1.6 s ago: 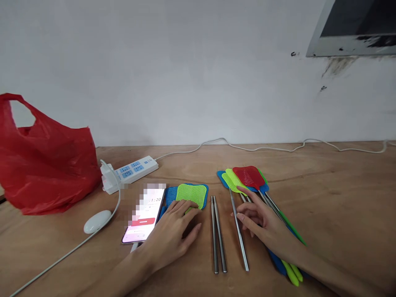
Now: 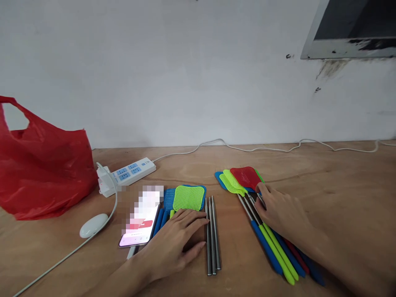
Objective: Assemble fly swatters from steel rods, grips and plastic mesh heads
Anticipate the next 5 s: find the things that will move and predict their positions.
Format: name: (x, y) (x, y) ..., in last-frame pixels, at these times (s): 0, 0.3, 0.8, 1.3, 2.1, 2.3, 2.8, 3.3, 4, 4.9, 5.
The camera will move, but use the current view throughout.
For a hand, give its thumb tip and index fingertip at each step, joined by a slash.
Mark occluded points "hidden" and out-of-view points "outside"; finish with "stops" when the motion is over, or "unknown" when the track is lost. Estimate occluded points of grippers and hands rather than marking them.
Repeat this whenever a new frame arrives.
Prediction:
red mesh swatter head: (246, 177) (244, 177) (232, 175) (246, 171) (269, 190) (270, 195) (270, 204) (275, 190) (280, 207) (286, 190) (286, 191)
red plastic grip: (297, 257) (297, 257) (307, 262) (259, 261) (204, 239) (203, 245) (200, 254) (198, 242) (201, 254) (192, 246) (192, 246)
steel rod: (260, 199) (259, 199) (256, 202) (252, 212) (229, 218) (227, 225) (223, 238) (226, 223) (228, 237) (227, 224) (227, 224)
left hand: (202, 244)/(213, 225) (202, 244)/(214, 223) (203, 243)/(215, 222) (203, 237)/(211, 232) (212, 244)/(213, 242) (216, 247)/(211, 254) (216, 252)/(211, 262) (214, 238)/(204, 253) (220, 248)/(212, 262) (209, 243)/(196, 261) (210, 242)/(197, 260)
right hand: (261, 199)/(260, 197) (262, 200)/(257, 194) (249, 199)/(246, 194) (248, 192)/(248, 202) (242, 208)/(236, 207) (238, 213)/(237, 212) (237, 223)/(236, 224) (247, 203)/(245, 204) (235, 226)/(237, 229) (251, 203)/(252, 208) (248, 207)/(247, 211)

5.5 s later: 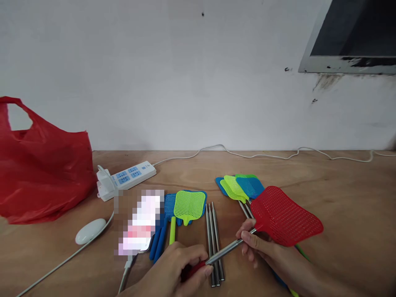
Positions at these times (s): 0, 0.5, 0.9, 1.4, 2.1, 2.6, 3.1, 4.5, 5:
red mesh swatter head: (285, 216) (291, 205) (293, 195) (281, 197) (271, 203) (285, 195) (262, 176) (219, 193) (211, 208)
red plastic grip: (194, 270) (191, 258) (198, 246) (197, 247) (205, 245) (212, 244) (194, 237) (180, 248) (180, 248)
steel rod: (228, 249) (230, 237) (235, 224) (233, 225) (232, 226) (236, 226) (244, 240) (273, 256) (277, 264)
left hand: (213, 266)/(198, 283) (209, 256)/(196, 272) (208, 247)/(202, 266) (206, 248)/(200, 266) (212, 245)/(209, 257) unknown
right hand: (242, 230)/(240, 237) (255, 216)/(250, 221) (261, 206)/(250, 210) (260, 202)/(247, 206) (251, 210)/(239, 218) (257, 203)/(253, 211) (248, 192)/(249, 210) (241, 217)/(254, 235) (240, 231)/(258, 251)

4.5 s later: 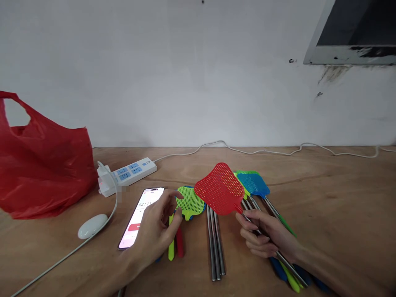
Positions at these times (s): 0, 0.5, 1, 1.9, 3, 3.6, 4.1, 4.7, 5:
red mesh swatter head: (220, 189) (211, 204) (202, 222) (192, 213) (210, 199) (191, 198) (194, 204) stops
steel rod: (275, 251) (279, 259) (279, 266) (269, 251) (267, 241) (267, 238) (265, 233) (265, 234) (271, 248)
left hand: (180, 207)/(183, 202) (184, 212)/(193, 193) (179, 212)/(192, 210) (186, 196)/(185, 200) (195, 208)/(188, 186) (189, 204)/(185, 202) (181, 206)/(182, 199) (189, 213)/(191, 211) (190, 215)/(192, 213)
right hand: (242, 213)/(255, 230) (241, 226)/(259, 246) (236, 234)/(258, 257) (236, 210)/(241, 235) (243, 196)/(236, 206) (248, 193)/(234, 197) (253, 191)/(245, 190) (253, 190)/(243, 189) (260, 186)/(279, 220)

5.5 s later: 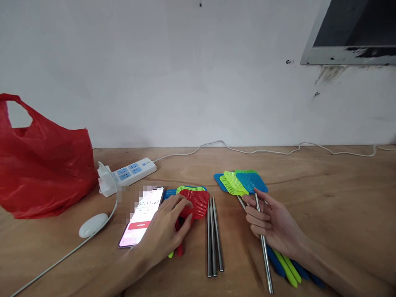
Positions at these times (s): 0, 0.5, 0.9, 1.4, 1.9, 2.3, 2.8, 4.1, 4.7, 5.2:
steel rod: (264, 243) (244, 234) (218, 230) (218, 230) (219, 232) (223, 232) stops
green fly swatter: (275, 214) (275, 214) (275, 214) (275, 214) (275, 214) (275, 214) (275, 214) (257, 180) (274, 217) (274, 217)
left hand: (190, 214)/(193, 213) (193, 224)/(200, 212) (196, 235)/(205, 220) (198, 254)/(209, 230) (204, 255)/(215, 226) (205, 253)/(214, 224) (204, 249)/(212, 224) (202, 243)/(213, 224) (202, 244)/(214, 225) (203, 243)/(213, 230)
right hand: (253, 190)/(254, 205) (244, 199)/(235, 186) (234, 218)/(225, 196) (232, 229)/(217, 214) (231, 234)/(213, 217) (233, 226)/(219, 223) (252, 200)/(254, 203) (258, 202)/(257, 202) (261, 201)/(254, 195) (264, 210)/(257, 199)

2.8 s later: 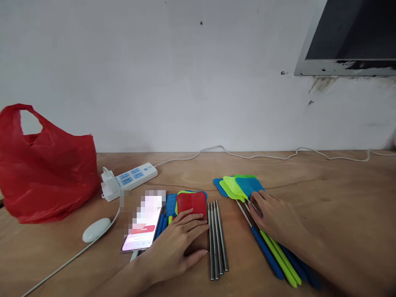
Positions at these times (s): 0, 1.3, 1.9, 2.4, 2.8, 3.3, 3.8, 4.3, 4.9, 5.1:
green fly swatter: (249, 177) (256, 185) (273, 222) (273, 222) (273, 207) (272, 213) (261, 221) (268, 217) (262, 219) (263, 220)
left hand: (205, 254)/(213, 229) (203, 248)/(214, 229) (204, 248)/(215, 230) (204, 248)/(214, 235) (203, 249)/(214, 235) (203, 248)/(214, 235) (204, 248)/(213, 235) (204, 249)/(213, 236) (196, 227)/(198, 232) (196, 228)/(196, 234)
right hand: (252, 205)/(254, 208) (258, 207)/(257, 207) (260, 207)/(254, 200) (263, 215)/(257, 204) (265, 200)/(264, 193) (252, 208)/(260, 217) (250, 222)/(253, 222) (252, 210)/(258, 217) (246, 212)/(253, 221) (246, 213)/(253, 222)

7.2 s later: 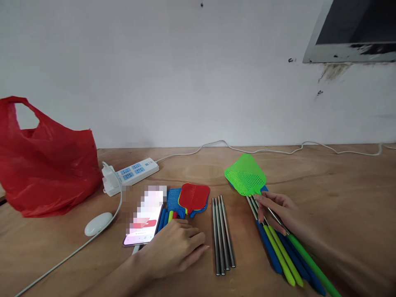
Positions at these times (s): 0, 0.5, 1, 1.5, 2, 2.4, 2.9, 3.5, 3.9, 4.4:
green fly swatter: (275, 217) (258, 212) (256, 207) (243, 212) (241, 218) (233, 231) (234, 241) (238, 219) (244, 211) (234, 214)
left hand: (208, 245)/(195, 253) (207, 246)/(197, 253) (207, 248)/(210, 248) (213, 246)/(207, 247) (211, 244)/(202, 255) (216, 249)/(213, 251) (223, 257)/(214, 268) (217, 244)/(208, 255) (214, 239)/(208, 248) (211, 236)/(204, 246)
right hand: (255, 195)/(260, 209) (257, 192)/(255, 206) (260, 191)/(255, 199) (252, 205)/(242, 203) (251, 206)/(245, 205) (240, 228)/(237, 223) (243, 231)/(241, 233) (266, 197)/(262, 197) (284, 181)/(274, 188) (262, 197)/(242, 200)

